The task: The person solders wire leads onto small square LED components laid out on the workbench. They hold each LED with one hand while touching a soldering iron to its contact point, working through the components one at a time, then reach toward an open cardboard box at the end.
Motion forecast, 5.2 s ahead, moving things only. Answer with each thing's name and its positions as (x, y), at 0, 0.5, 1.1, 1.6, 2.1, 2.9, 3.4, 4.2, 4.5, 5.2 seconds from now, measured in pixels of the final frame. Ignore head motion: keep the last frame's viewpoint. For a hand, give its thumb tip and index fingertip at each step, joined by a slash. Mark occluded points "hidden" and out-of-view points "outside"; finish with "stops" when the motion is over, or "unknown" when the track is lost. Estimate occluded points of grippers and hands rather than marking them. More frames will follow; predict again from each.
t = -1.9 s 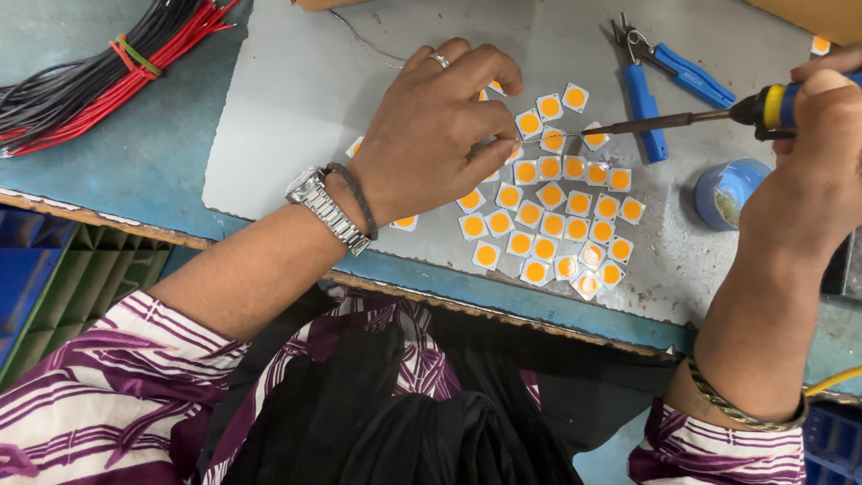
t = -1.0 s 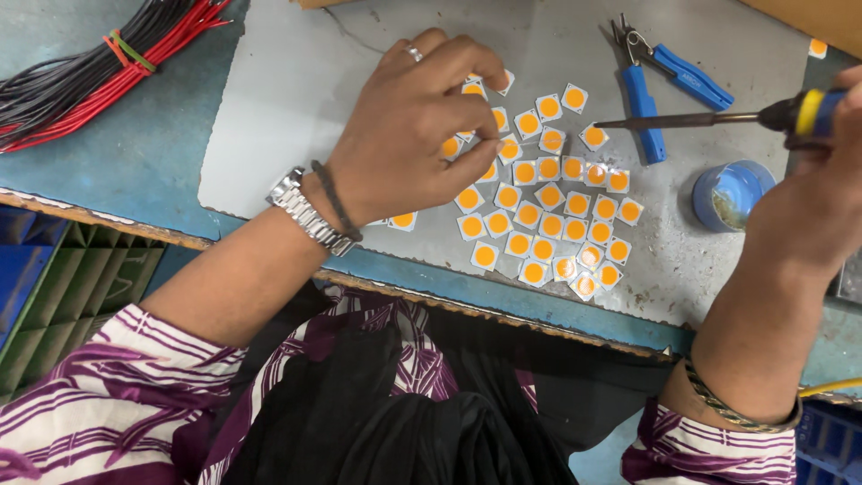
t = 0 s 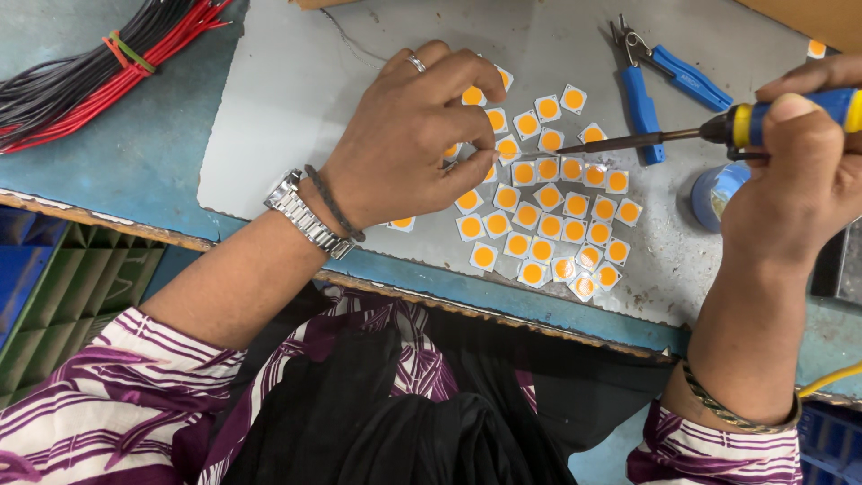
yellow and blue soldering iron: (734, 127) (796, 105) (745, 135) (700, 147) (811, 130) (782, 126) (775, 122) (760, 141) (753, 142) (769, 141)
thin silver solder wire: (385, 61) (426, 53) (390, 23) (391, 20) (430, 53) (430, 57) (428, 58) (425, 54) (424, 54) (406, 34)
left hand: (475, 154)/(461, 159) (525, 124)/(508, 118) (504, 98)/(494, 94) (505, 97)/(496, 92) (531, 147)/(524, 146) (518, 150)/(503, 147) (519, 151)/(503, 149) (507, 157)/(494, 154) (504, 158)/(492, 158) (490, 144)/(477, 136)
right hand: (794, 116)/(781, 116) (860, 99)/(850, 97) (817, 122)/(804, 120) (755, 128)/(753, 137) outside/(832, 149) (842, 129)/(818, 127) (839, 112)/(810, 130) (818, 136)/(811, 130) (808, 143)/(801, 136) (825, 139)/(808, 136)

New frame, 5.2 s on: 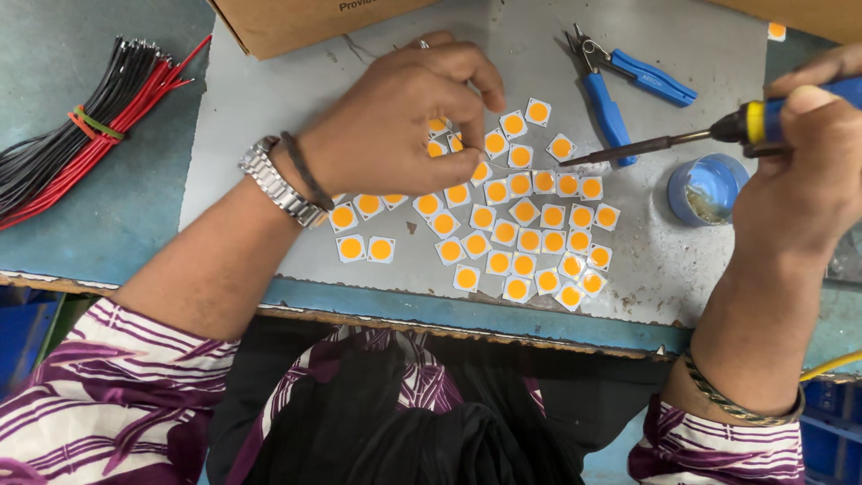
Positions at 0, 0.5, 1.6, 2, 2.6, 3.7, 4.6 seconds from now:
yellow and blue soldering iron: (746, 124) (708, 130) (694, 132) (696, 132) (696, 132) (844, 297) (783, 258)
thin silver solder wire: (372, 63) (371, 63) (365, 61) (365, 61) (366, 61) (394, 94) (405, 103)
left hand: (468, 159)/(455, 153) (462, 161)/(449, 155) (453, 161)/(445, 155) (456, 160)/(446, 151) (460, 160)/(449, 151) (530, 205)/(521, 200) (544, 208)/(535, 203)
right hand: (801, 117)/(785, 114) (764, 112)/(755, 113) (749, 107)/(743, 108) (750, 109)/(745, 112) (752, 111)/(747, 111) outside (849, 258)/(830, 261)

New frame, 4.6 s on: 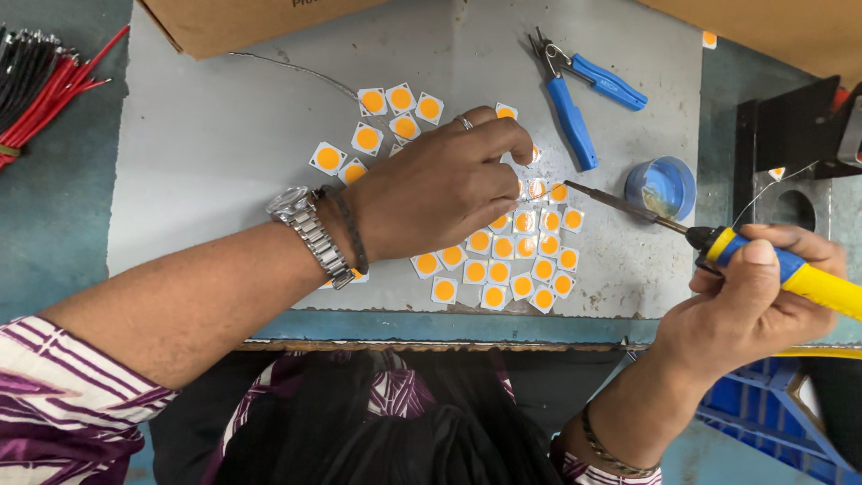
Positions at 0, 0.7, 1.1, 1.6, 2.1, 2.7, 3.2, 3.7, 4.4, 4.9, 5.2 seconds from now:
yellow and blue soldering iron: (717, 244) (723, 244) (734, 273) (707, 263) (721, 265) (701, 256) (708, 259) (681, 254) (750, 278) (735, 276) (729, 276)
left hand: (506, 206)/(497, 202) (513, 209)/(506, 201) (499, 206)/(484, 204) (500, 208)/(484, 206) (498, 204)/(482, 202) (500, 204)/(487, 201) (471, 181)/(458, 181) (471, 192)/(458, 190) (491, 200)/(478, 193) (518, 221)/(507, 215) (520, 224)/(511, 217)
right hand: (770, 243)/(753, 245) (782, 245)/(767, 246) (790, 278)/(794, 279) (762, 263)/(747, 262) (775, 273)/(767, 272) (755, 257)/(743, 256) (766, 265)/(754, 261) (733, 256)/(725, 250) (798, 285)/(790, 277) (793, 285)/(778, 279) (783, 278)/(772, 273)

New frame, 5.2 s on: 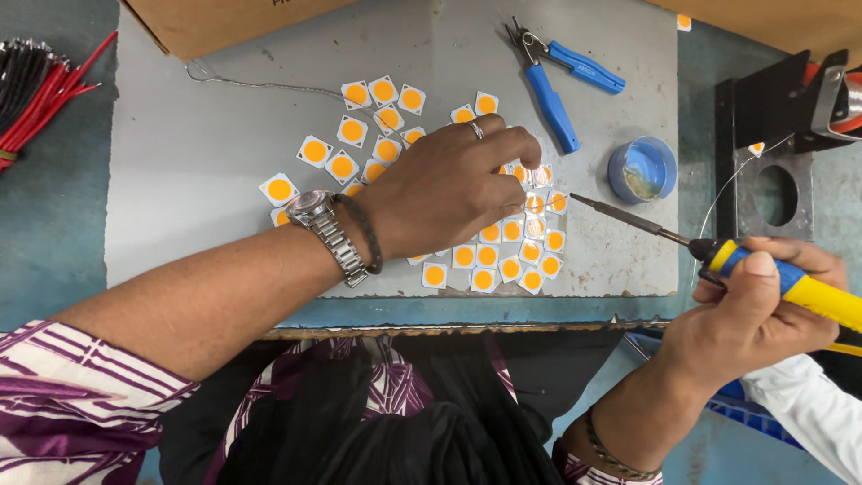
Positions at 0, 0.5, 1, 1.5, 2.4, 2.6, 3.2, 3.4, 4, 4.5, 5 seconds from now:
yellow and blue soldering iron: (718, 255) (726, 255) (709, 263) (699, 260) (678, 246) (675, 245) (681, 243) (678, 243) (695, 240) (658, 229) (672, 229)
thin silver solder wire: (350, 100) (354, 100) (353, 94) (354, 95) (359, 88) (359, 88) (361, 74) (362, 73) stops
left hand: (511, 215)/(502, 208) (518, 216)/(507, 210) (507, 215)/(489, 214) (506, 215)/(487, 215) (487, 198)/(465, 197) (486, 197)/(466, 195) (472, 181)/(457, 180) (473, 178)/(459, 178) (470, 170)/(455, 171) stops
right hand: (770, 253)/(761, 249) (778, 257)/(770, 254) (761, 265)/(749, 262) (743, 270)/(740, 266) (727, 243)/(722, 241) (721, 245)/(715, 246) (727, 241)/(727, 238) (725, 239)/(721, 240) (746, 239)/(737, 236) (702, 226)/(703, 221) (716, 227)/(721, 218)

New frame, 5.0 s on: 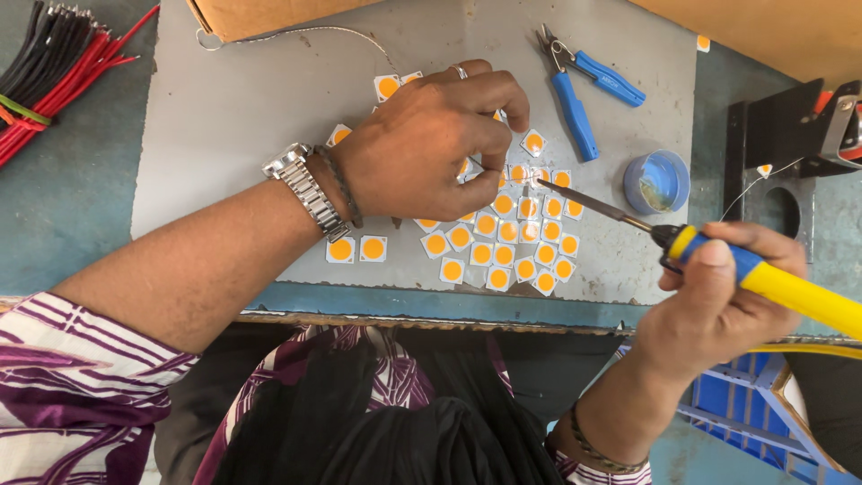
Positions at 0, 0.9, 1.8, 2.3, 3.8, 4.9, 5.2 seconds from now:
yellow and blue soldering iron: (677, 241) (669, 237) (685, 266) (671, 267) (657, 270) (676, 264) (673, 263)
left hand: (487, 167)/(472, 170) (486, 178)/(469, 179) (484, 197)/(470, 192) (481, 197)/(463, 191) (471, 187)/(457, 179) (479, 194)/(467, 188) (468, 193)/(453, 188)
right hand: (721, 242)/(726, 234) (712, 232)/(709, 235) (730, 263)/(730, 258) (718, 264)/(720, 260) (693, 277)/(701, 271) (721, 261)/(718, 259) (721, 257)/(718, 256)

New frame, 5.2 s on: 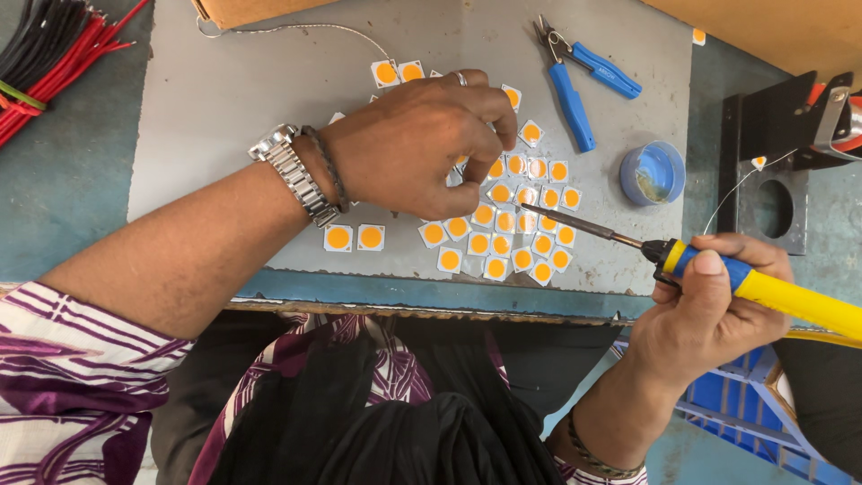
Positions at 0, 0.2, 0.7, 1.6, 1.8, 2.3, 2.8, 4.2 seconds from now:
yellow and blue soldering iron: (669, 256) (666, 255) (665, 256) (682, 254) (668, 250) (654, 246) (680, 247) (687, 247)
left hand: (466, 186)/(451, 182) (468, 188)/(452, 181) (470, 187)/(455, 179) (468, 175)/(457, 172) (468, 177)/(455, 175) (467, 178)/(454, 175) (485, 161)/(467, 160) (499, 190)/(480, 184)
right hand: (716, 249)/(714, 249) (714, 250)/(713, 248) (711, 250)/(708, 249) (729, 251)/(723, 251) (714, 246)/(707, 245) (697, 238)/(698, 240) (727, 246)/(715, 245) (737, 245)/(728, 243)

